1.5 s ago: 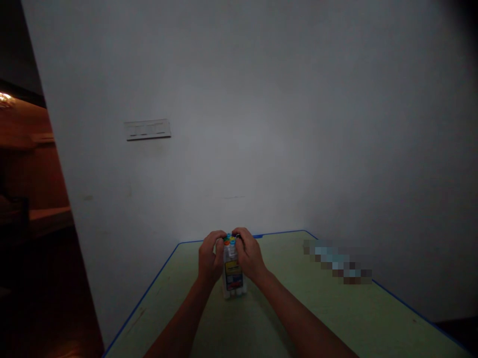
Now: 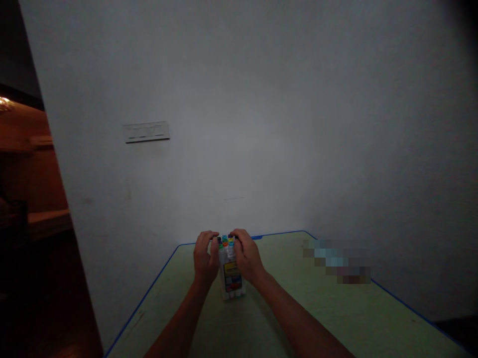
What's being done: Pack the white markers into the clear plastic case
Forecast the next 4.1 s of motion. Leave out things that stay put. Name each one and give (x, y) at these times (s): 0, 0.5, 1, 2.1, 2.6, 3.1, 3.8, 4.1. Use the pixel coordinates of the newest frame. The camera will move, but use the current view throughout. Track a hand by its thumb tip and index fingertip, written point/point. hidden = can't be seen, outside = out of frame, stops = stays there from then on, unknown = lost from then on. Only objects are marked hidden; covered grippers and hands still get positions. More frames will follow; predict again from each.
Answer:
clear plastic marker case: (232, 270) (229, 268) (229, 264) (231, 261) stops
left hand: (215, 239)/(220, 237) (211, 233)/(216, 234) (211, 234)/(219, 233) (232, 252)/(222, 231) (229, 254)/(219, 227) (228, 249)/(219, 227) (228, 239)/(218, 228) (229, 243)/(217, 225)
right hand: (236, 240)/(229, 238) (239, 239)/(234, 232) (242, 233)/(224, 239) (244, 230)/(231, 230) (245, 231)/(231, 232) (244, 231)/(231, 232) (241, 232)/(230, 234) (240, 232)/(231, 233)

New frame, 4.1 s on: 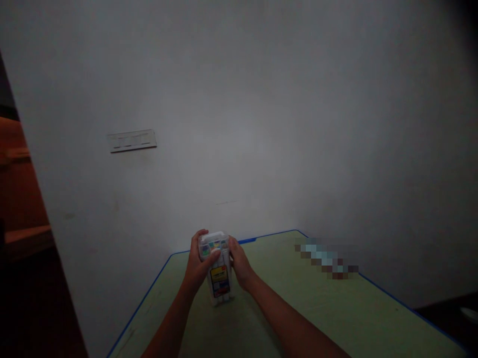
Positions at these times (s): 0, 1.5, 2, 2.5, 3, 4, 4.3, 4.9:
clear plastic marker case: (217, 268) (217, 272) (216, 273) (215, 272) (223, 277) (221, 272) stops
left hand: (218, 250)/(206, 233) (210, 247)/(208, 234) (208, 249)/(209, 234) (212, 255)/(207, 234) (221, 254)/(208, 234) (222, 263)/(212, 240) stops
right hand: (229, 239)/(220, 240) (223, 242)/(221, 232) (222, 244)/(220, 235) (220, 248)/(221, 235) (224, 241)/(224, 231) (228, 240)/(224, 235) stops

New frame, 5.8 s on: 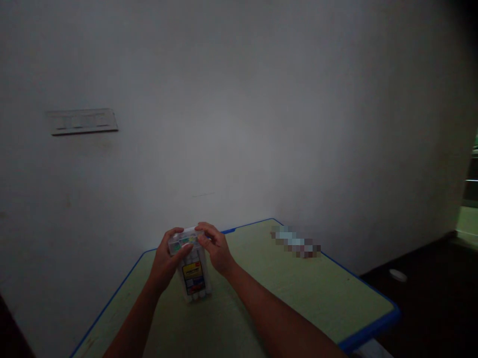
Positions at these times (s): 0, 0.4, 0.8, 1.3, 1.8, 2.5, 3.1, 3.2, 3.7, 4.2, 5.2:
clear plastic marker case: (191, 266) (190, 267) (191, 259) (180, 237) (180, 234) (169, 272) (183, 274) (184, 274) (182, 276) (183, 273) (183, 272)
left hand: (192, 244)/(184, 232) (190, 244)/(182, 231) (191, 263)/(184, 240) (180, 238)/(174, 231) (187, 243)/(182, 236) (153, 242)/(161, 233) (179, 256)/(171, 238) stops
right hand: (199, 237)/(195, 231) (198, 239)/(194, 229) (193, 265)/(200, 232) (214, 308)/(206, 273) (213, 310)/(203, 282) (180, 254)/(190, 233) (183, 247)/(193, 232) (183, 244)/(195, 231) (183, 248)/(194, 231) (185, 246)/(194, 230) (188, 249)/(195, 230)

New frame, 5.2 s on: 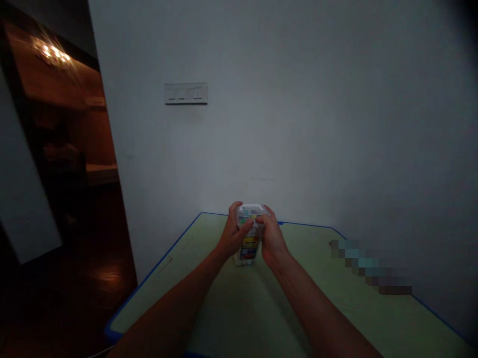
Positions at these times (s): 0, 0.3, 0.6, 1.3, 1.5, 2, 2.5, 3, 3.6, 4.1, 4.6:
left hand: (251, 221)/(243, 205) (252, 221)/(244, 205) (248, 217)/(242, 204) (246, 216)/(240, 203) (247, 216)/(241, 203) (249, 219)/(240, 203) (251, 230)/(245, 214) (250, 235)/(245, 216) (250, 242)/(249, 224) (252, 258)/(256, 227) (251, 247)/(250, 215)
right hand: (258, 219)/(262, 205) (259, 220)/(263, 205) (255, 216)/(261, 205) (252, 227)/(249, 215) (251, 224)/(249, 216) (252, 232)/(251, 231) (251, 212)/(254, 203) (246, 214)/(247, 205) (244, 215)/(245, 207) (266, 190)/(262, 205) (269, 212)/(259, 219)

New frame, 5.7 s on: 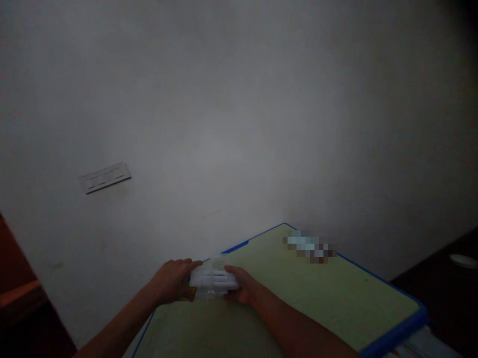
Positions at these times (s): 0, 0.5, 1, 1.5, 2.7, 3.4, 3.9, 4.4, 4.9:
clear plastic marker case: (199, 281) (198, 295) (194, 302) (191, 303) (181, 287) (197, 271) (199, 264) stops
bunch of white markers: (217, 281) (224, 284) (222, 287) (219, 291) (232, 294) (231, 293) (231, 292) (231, 291) (233, 296)
left hand: (189, 294)/(202, 265) (193, 304)/(198, 274) (192, 310)/(196, 282) (192, 312)/(197, 283) (182, 277)/(176, 271) (199, 271)/(198, 262) (201, 267)/(199, 259) unknown

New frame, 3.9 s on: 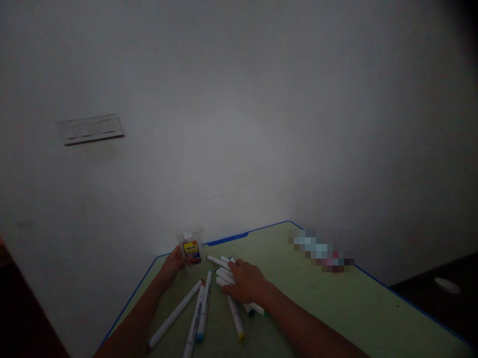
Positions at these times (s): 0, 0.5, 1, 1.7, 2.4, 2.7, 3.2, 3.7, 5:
bunch of white markers: (226, 288) (226, 287) (227, 292) (231, 299) (233, 290) (231, 293) (230, 294) stops
white marker with green cap: hidden hidden (237, 288) (235, 298) (235, 297) (235, 297) (235, 297) (237, 296) (227, 286)
white marker with light blue cap: hidden hidden hidden hidden (204, 282) (206, 279) (208, 278) (206, 278) (181, 282)
right hand: (224, 289)/(228, 268) (224, 289)/(228, 267) (228, 280)/(231, 268) (232, 294)/(223, 279) (244, 273)/(245, 266) (243, 275)/(246, 269) (242, 282)/(238, 272) (243, 286)/(241, 279) unknown

